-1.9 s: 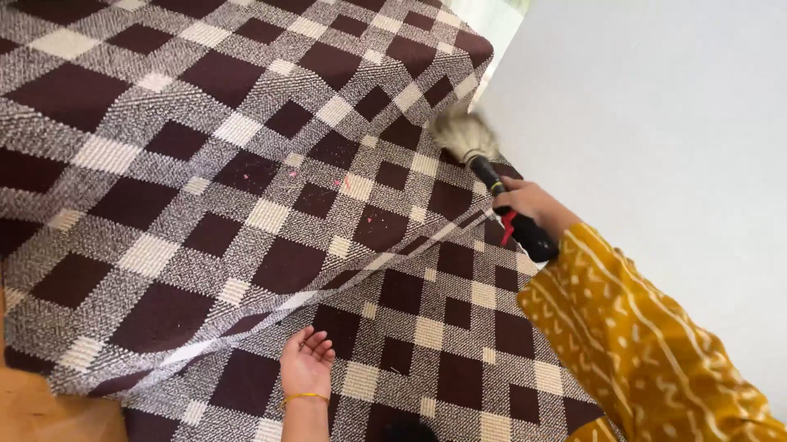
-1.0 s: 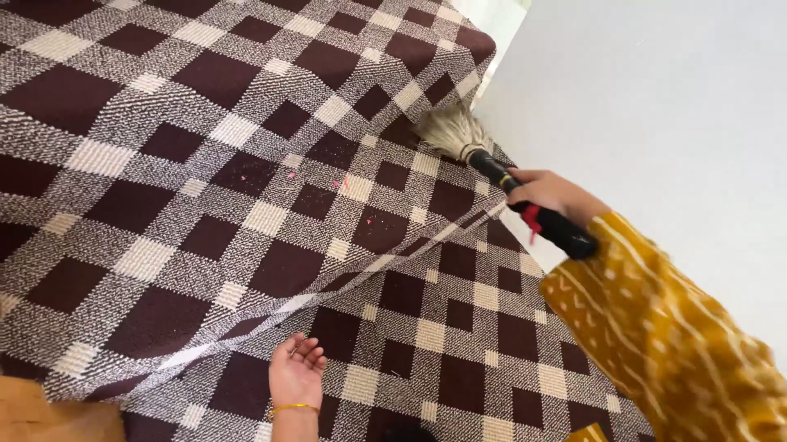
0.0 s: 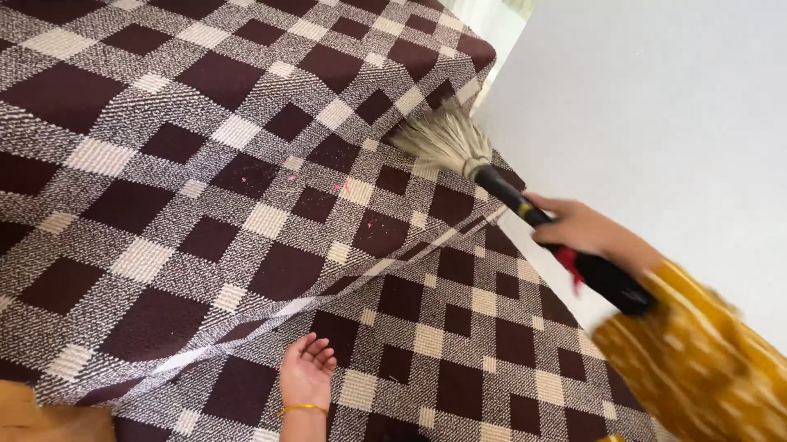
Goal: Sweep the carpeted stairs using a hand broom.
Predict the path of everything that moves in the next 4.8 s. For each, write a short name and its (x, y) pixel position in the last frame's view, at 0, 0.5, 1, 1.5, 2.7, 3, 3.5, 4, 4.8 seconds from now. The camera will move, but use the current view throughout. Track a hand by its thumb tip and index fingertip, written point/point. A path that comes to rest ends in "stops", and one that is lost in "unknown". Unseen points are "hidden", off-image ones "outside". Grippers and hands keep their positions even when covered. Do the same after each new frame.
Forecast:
straw hand broom with black handle: (510, 198) (546, 199) (501, 190) (497, 230) (413, 278) (297, 302) (232, 345) (235, 337) (151, 351)
left hand: (302, 339)/(312, 337) (303, 341)/(313, 338) (300, 343)/(311, 341) (310, 336)/(321, 334) (255, 345)/(278, 346) (356, 320)/(361, 314) (291, 371)/(278, 370) (270, 382)/(264, 381) (207, 377)/(197, 384)
right hand: (535, 238)/(519, 197) (558, 251)/(565, 224) (515, 231)/(509, 201) (527, 282)/(516, 249) (483, 335)/(450, 275) (359, 336)/(343, 321) (382, 338)/(363, 300) (395, 319)/(383, 290) (392, 326)/(378, 294)

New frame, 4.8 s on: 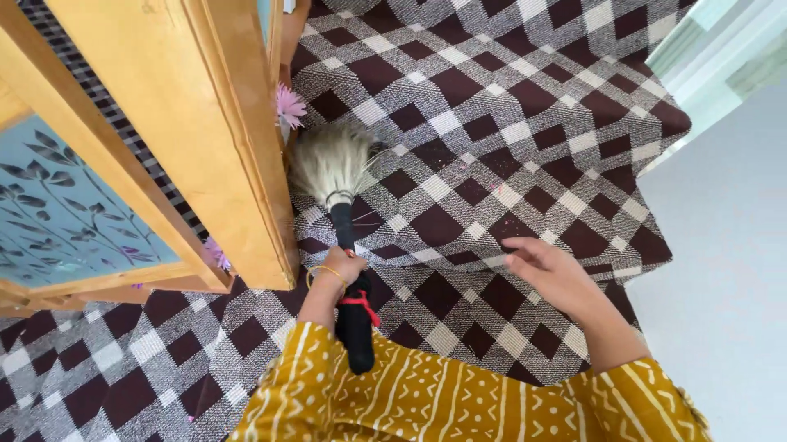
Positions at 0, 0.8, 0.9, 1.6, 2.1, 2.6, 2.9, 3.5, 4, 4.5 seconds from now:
straw hand broom with black handle: (343, 230) (397, 252) (414, 276) (381, 231) (392, 222) (391, 236) (391, 217) (439, 261) (432, 263) (392, 222)
left hand: (362, 262)/(355, 264) (393, 290)/(384, 287) (397, 315)/(392, 307) (360, 262)/(353, 245) (347, 251)/(355, 232) (353, 260)/(357, 244) (355, 248)/(357, 232) (397, 286)/(407, 268) (395, 283)/(400, 265) (384, 252)/(374, 245)
right hand: (509, 260)/(505, 244) (584, 238)/(579, 231) (589, 238)/(584, 232) (595, 238)/(588, 234) (590, 231)/(581, 226) (582, 230)/(573, 225) (579, 224)/(570, 219) (594, 230)/(584, 225) (599, 234)/(589, 229) (605, 240)/(595, 235)

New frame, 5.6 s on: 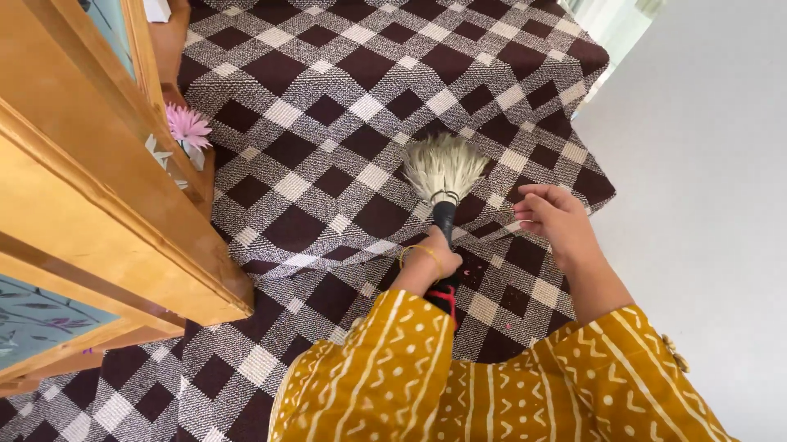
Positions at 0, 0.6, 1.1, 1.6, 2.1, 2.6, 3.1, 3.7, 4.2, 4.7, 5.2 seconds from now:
straw hand broom with black handle: (443, 221) (447, 231) (495, 190) (572, 193) (563, 244) (614, 229) (612, 237) (592, 250) (527, 204) (529, 193) (540, 194)
left hand: (449, 258)/(425, 229) (450, 273)/(426, 241) (508, 248)/(488, 202) (452, 238)/(450, 226) (375, 250)/(380, 248) (399, 261)/(403, 259) (401, 264)/(406, 264) (402, 265)/(407, 264) (396, 261)/(402, 260) (388, 259)/(394, 258) (384, 260)/(390, 258)
right hand: (530, 197)/(521, 192) (535, 201)/(525, 197) (492, 204)/(480, 224) (559, 210)/(564, 213) (574, 284)/(577, 247) (613, 255)/(620, 242) (626, 280)/(620, 261) (608, 300)/(607, 265) (535, 234)/(533, 210) (536, 218)/(533, 206) (555, 227)/(555, 196)

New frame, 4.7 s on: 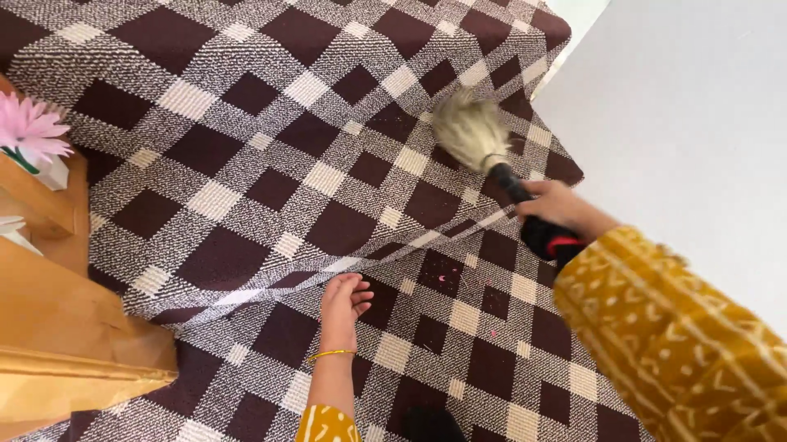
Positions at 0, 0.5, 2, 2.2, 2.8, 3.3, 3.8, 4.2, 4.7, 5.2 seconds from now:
straw hand broom with black handle: (509, 183) (530, 185) (483, 199) (491, 207) (509, 129) (288, 238) (317, 293) (259, 253) (248, 252) (319, 300)
left hand: (352, 279)/(359, 276) (347, 281)/(354, 277) (332, 281)/(340, 279) (339, 273)/(348, 271) (481, 243)/(451, 219) (279, 328)/(255, 309) (274, 357)/(267, 335) (226, 316)/(210, 296) (205, 344)/(193, 314) (264, 387)/(257, 357)
right hand: (521, 212)/(513, 197) (554, 223)/(544, 186) (497, 232)/(489, 206) (524, 247)/(506, 208) (489, 190)/(469, 176) outside (640, 302)/(671, 261) (541, 153)/(536, 137) (533, 161)/(531, 142) (505, 166)/(502, 149)

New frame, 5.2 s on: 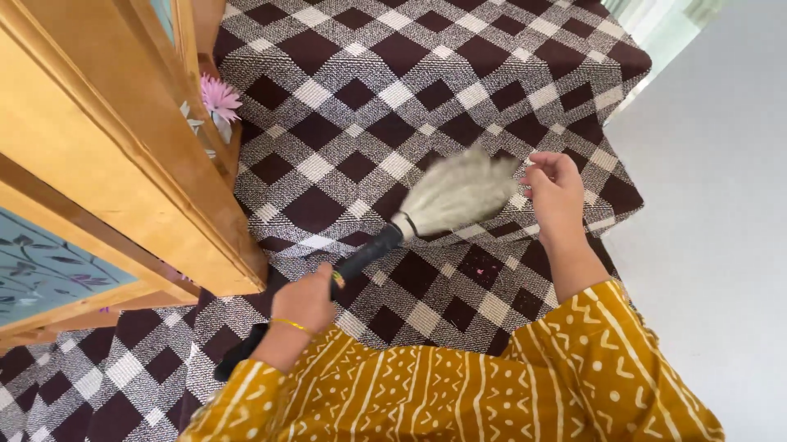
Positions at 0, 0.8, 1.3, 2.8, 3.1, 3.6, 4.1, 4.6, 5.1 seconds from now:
straw hand broom with black handle: (373, 250) (388, 218) (408, 224) (404, 179) (416, 238) (405, 186) (373, 165) (370, 208) (393, 215)
left hand: (323, 299)/(322, 278) (344, 272)/(338, 250) (355, 253)/(361, 237) (361, 214)/(363, 200) (364, 258)/(367, 244) (366, 214)/(366, 206) (346, 202)/(335, 188) (329, 259)/(317, 242) (413, 264)/(398, 247)
right hand: (532, 171)/(533, 158) (543, 170)/(543, 158) (554, 179)/(555, 165) (578, 184)/(580, 173) (583, 189)/(586, 177) (576, 193)/(578, 179) (581, 194)/(582, 180) (574, 187)/(575, 177) (538, 182)/(538, 174)

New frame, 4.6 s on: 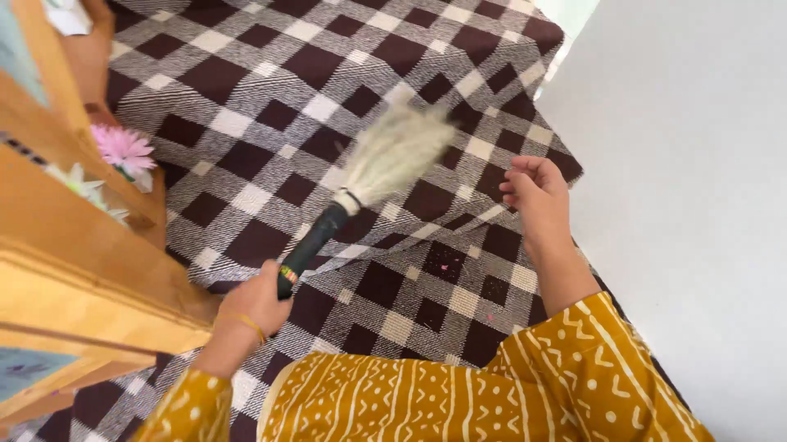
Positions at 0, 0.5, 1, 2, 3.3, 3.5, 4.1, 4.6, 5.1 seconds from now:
straw hand broom with black handle: (322, 231) (348, 232) (439, 202) (389, 215) (418, 179) (447, 226) (435, 229) (280, 249) (481, 203)
left hand: (289, 292)/(274, 277) (378, 278)/(360, 264) (425, 255)/(413, 231) (377, 257)/(364, 231) (399, 214)/(393, 192) (405, 261)/(407, 234) (407, 274)/(400, 242) (308, 300)/(275, 286) (475, 248)/(455, 222)
right hand: (515, 173)/(514, 162) (481, 173)/(480, 164) (555, 166)/(555, 154) (570, 169)/(571, 155) (570, 184)/(569, 166) (573, 182)/(573, 166) (541, 176)/(539, 160) (517, 162)/(517, 147) (556, 164)/(558, 146)

